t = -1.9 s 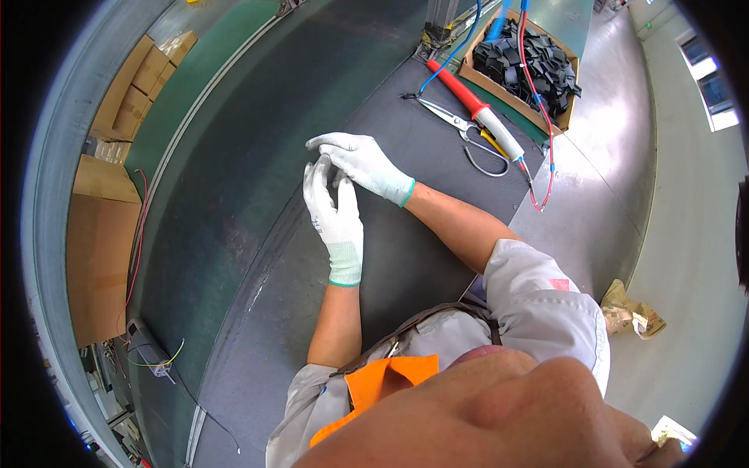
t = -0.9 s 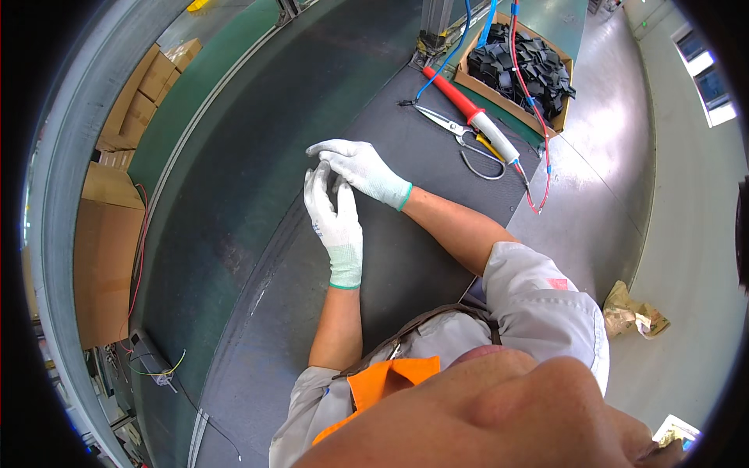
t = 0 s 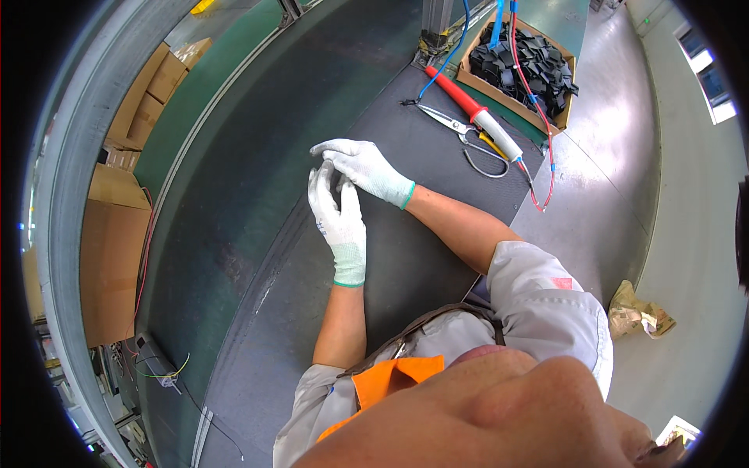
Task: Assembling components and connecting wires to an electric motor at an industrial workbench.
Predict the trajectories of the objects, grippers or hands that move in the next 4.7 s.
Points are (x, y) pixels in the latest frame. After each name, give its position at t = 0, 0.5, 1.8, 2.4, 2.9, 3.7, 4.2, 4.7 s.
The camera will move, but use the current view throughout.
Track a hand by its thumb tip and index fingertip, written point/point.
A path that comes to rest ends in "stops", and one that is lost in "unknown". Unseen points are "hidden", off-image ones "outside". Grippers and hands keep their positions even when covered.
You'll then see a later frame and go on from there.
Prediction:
gray electric motor with wires: hidden hidden (368, 6) (368, 6) (368, 6) (368, 6) outside (362, 4)
left hand: (346, 182)/(328, 163) (348, 180)/(330, 161) (357, 178)/(337, 159) (366, 176)/(340, 159) (361, 176)/(338, 158) (362, 174)/(338, 153) (369, 185)/(348, 162) (368, 176)/(347, 154)
right hand: (327, 155)/(316, 153) (329, 153)/(319, 151) (341, 150)/(328, 147) (344, 147)/(329, 143) (342, 148)/(328, 146) (317, 81)/(315, 63) outside (380, 0)/outside

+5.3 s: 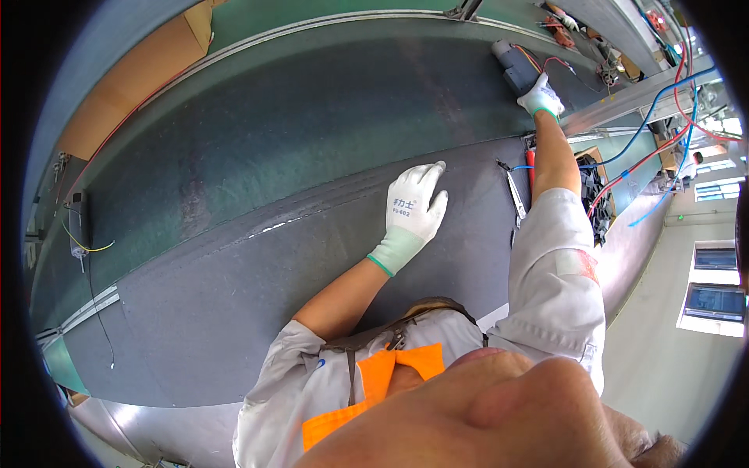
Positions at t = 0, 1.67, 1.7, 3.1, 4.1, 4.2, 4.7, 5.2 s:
gray electric motor with wires: (518, 69) (505, 403) (503, 402) (461, 382) (473, 386) (481, 387) (465, 363) (463, 362)
black plastic cover: hidden hidden hidden (439, 239) hidden hidden (394, 248) (395, 247)
left hand: (442, 193)/(441, 165) (365, 244)/(371, 215) (379, 246)/(378, 218) (379, 267)/(374, 228) (396, 251)/(395, 234) (377, 235)/(380, 214) (373, 239)/(380, 222) (377, 240)/(384, 224)
right hand: (520, 97)/(547, 74) (585, 225)/(589, 212) (584, 222)/(587, 209) (450, 239)/(446, 227) (424, 243)/(412, 228) (430, 239)/(418, 227) (414, 241)/(402, 235) (412, 240)/(399, 236)

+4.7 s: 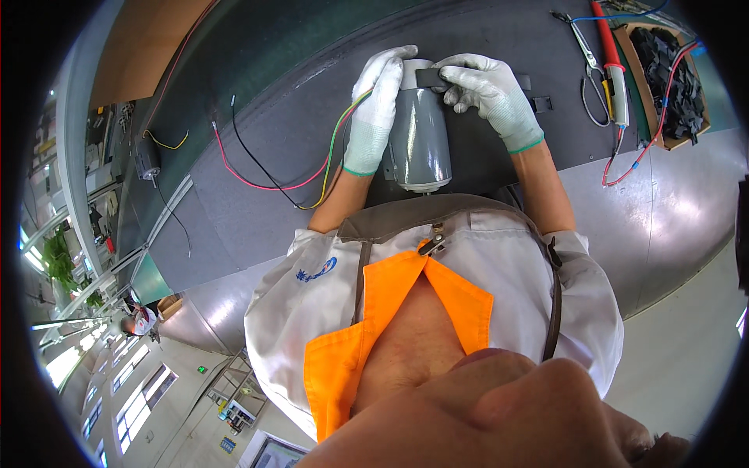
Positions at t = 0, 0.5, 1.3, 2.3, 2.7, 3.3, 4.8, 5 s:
gray electric motor with wires: (420, 129) (422, 129) (418, 128) (423, 132) (417, 130) (428, 125) (456, 131) (457, 133)
black plastic cover: hidden hidden hidden (456, 49) (456, 49) (506, 49) (459, 79) (459, 79)
left hand: (396, 64)/(410, 54) (400, 66)/(414, 55) (415, 71)/(422, 60) (424, 83)/(415, 57) (416, 78)/(413, 58) (400, 76)/(402, 44) (445, 71)/(451, 56) (446, 76)/(449, 55)
right hand: (449, 69)/(439, 67) (446, 68)/(435, 67) (435, 74)/(422, 67) (429, 87)/(428, 59) (429, 66)/(422, 56) (512, 51)/(509, 43) (463, 87)/(457, 73) (459, 91)/(459, 50)

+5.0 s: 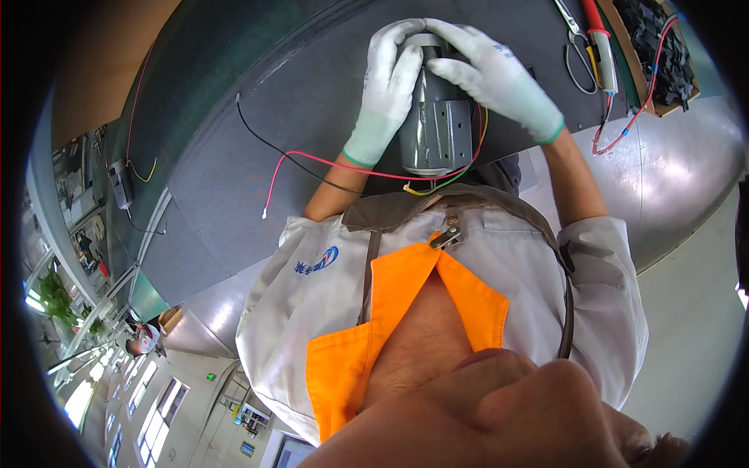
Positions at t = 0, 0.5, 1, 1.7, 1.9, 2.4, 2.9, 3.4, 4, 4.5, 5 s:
gray electric motor with wires: (434, 111) (423, 93) outside outside stops
black plastic cover: (431, 54) (413, 41) hidden hidden hidden hidden hidden hidden hidden hidden hidden
blue test cable with black clips: outside outside outside outside hidden (519, 71) (611, 175) (609, 121) (614, 133) (623, 147) (642, 150)
left hand: (416, 52)/(417, 29) (405, 55)/(400, 22) outside (324, 164)/(341, 142) (354, 203)/(363, 193) (330, 114)/(351, 111) (380, 30)/(399, 30) (385, 23)/(402, 25) (387, 25)/(406, 25) (386, 25)/(402, 26) (400, 38)/(416, 32)
right hand: (432, 67)/(429, 24) (444, 39)/(441, 13) outside (563, 5)/outside outside (405, 125)/(393, 121) (468, 97)/(452, 87) (467, 87)/(452, 77) (471, 87)/(457, 77) (472, 87)/(457, 76) (476, 77)/(465, 65)

